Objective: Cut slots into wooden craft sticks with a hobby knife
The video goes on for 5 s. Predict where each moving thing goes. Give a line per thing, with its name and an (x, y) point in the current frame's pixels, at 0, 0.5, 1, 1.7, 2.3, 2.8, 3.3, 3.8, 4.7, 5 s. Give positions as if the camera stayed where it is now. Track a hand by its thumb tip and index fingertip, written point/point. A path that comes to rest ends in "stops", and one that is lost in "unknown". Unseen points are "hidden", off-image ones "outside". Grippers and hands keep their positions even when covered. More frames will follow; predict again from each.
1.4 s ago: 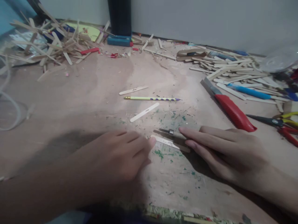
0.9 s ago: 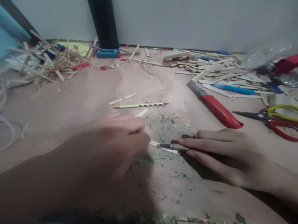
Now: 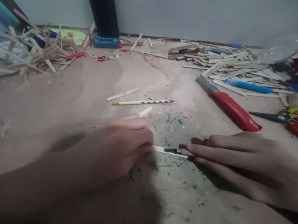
left hand: (147, 136)/(147, 154) (145, 140)/(143, 156) (147, 140)/(144, 156) (147, 140)/(143, 156) (149, 141)/(143, 156) (151, 140)/(144, 156) (149, 140)/(142, 156) (148, 142)/(140, 158) (144, 140)/(139, 158) (146, 139)/(143, 156)
right hand: (201, 153)/(177, 153) (203, 154)/(178, 153) (199, 160)/(180, 159) (201, 157)/(176, 155) (201, 159)/(181, 157) (198, 159)/(180, 155) (194, 160)/(175, 151) (195, 159)/(173, 154) (207, 154)/(184, 150) (202, 156)/(173, 146)

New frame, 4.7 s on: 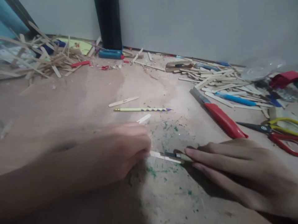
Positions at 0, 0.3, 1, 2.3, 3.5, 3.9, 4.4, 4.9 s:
hobby knife with pale wooden handle: (184, 157) (181, 159) (180, 159) (182, 159) (189, 162) (194, 155) (196, 154) (197, 152)
wooden craft stick: (161, 156) (162, 157) (162, 156) (163, 157) (168, 175) (169, 175) (167, 177) (173, 190)
left hand: (143, 146)/(138, 163) (145, 145)/(141, 161) (145, 145)/(138, 165) (148, 146)/(139, 163) (156, 177)/(141, 191) (158, 175)/(152, 180) (156, 183)/(169, 176) (157, 185)/(155, 184)
right hand: (201, 160)/(180, 156) (197, 162)/(170, 152) (195, 162)/(171, 157) (196, 162)/(178, 160) (199, 164)/(180, 166) (201, 157)/(188, 158) unknown

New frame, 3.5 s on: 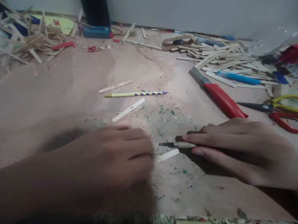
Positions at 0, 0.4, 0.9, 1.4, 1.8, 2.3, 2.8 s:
hobby knife with pale wooden handle: (183, 145) (189, 138) (190, 136) (192, 135) (192, 125) (194, 120) (191, 122)
wooden craft stick: (162, 158) (163, 158) (161, 160) (167, 171) (160, 179) (154, 127) (155, 151)
left hand: (149, 161)/(136, 174) (151, 158)/(147, 164) (149, 166)/(163, 159) (151, 167)/(149, 167) (135, 158)/(137, 182) (125, 130)/(139, 148) (136, 157)/(159, 162)
right hand: (193, 146)/(174, 149) (195, 139)/(182, 141) unknown

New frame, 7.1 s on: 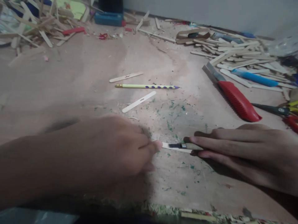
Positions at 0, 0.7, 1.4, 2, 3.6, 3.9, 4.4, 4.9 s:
left hand: (145, 160)/(145, 156) (145, 159)/(131, 165) (145, 156)/(136, 162) (137, 151)/(134, 162) (139, 160)/(137, 163) (142, 158)/(136, 166) (141, 157)/(129, 169) (141, 156)/(132, 168)
right hand: (204, 149)/(177, 145) (205, 148)/(177, 145) (205, 149)/(182, 148) (209, 147)/(181, 147) (204, 152)/(186, 149) (205, 150)/(183, 146) (196, 149)/(184, 154) (204, 147)/(182, 150)

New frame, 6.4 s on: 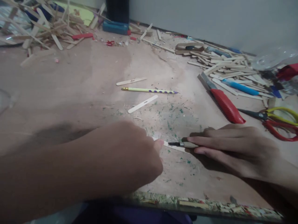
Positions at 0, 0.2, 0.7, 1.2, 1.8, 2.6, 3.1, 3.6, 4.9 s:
left hand: (139, 154)/(139, 162) (132, 157)/(132, 168) (145, 153)/(146, 157) (147, 153)/(143, 157) (150, 153)/(145, 160) (143, 153)/(144, 155) (140, 146)/(142, 150) (147, 152)/(149, 152) (148, 153)/(144, 153)
right hand: (199, 146)/(182, 146) (194, 144)/(183, 148) (196, 145)/(185, 146) (199, 148)/(184, 148) (196, 149)/(183, 144) (193, 150)/(181, 142) (194, 147)/(182, 143) stops

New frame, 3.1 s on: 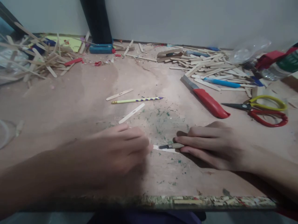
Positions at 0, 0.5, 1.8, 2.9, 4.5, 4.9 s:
left hand: (135, 154)/(138, 158) (142, 159)/(144, 159) (143, 160)/(141, 160) (145, 159)/(142, 159) unknown
right hand: (182, 149)/(173, 146) (182, 148)/(172, 146) (182, 149)/(173, 146) (185, 149)/(172, 147) (189, 144)/(166, 138) (193, 147)/(174, 145)

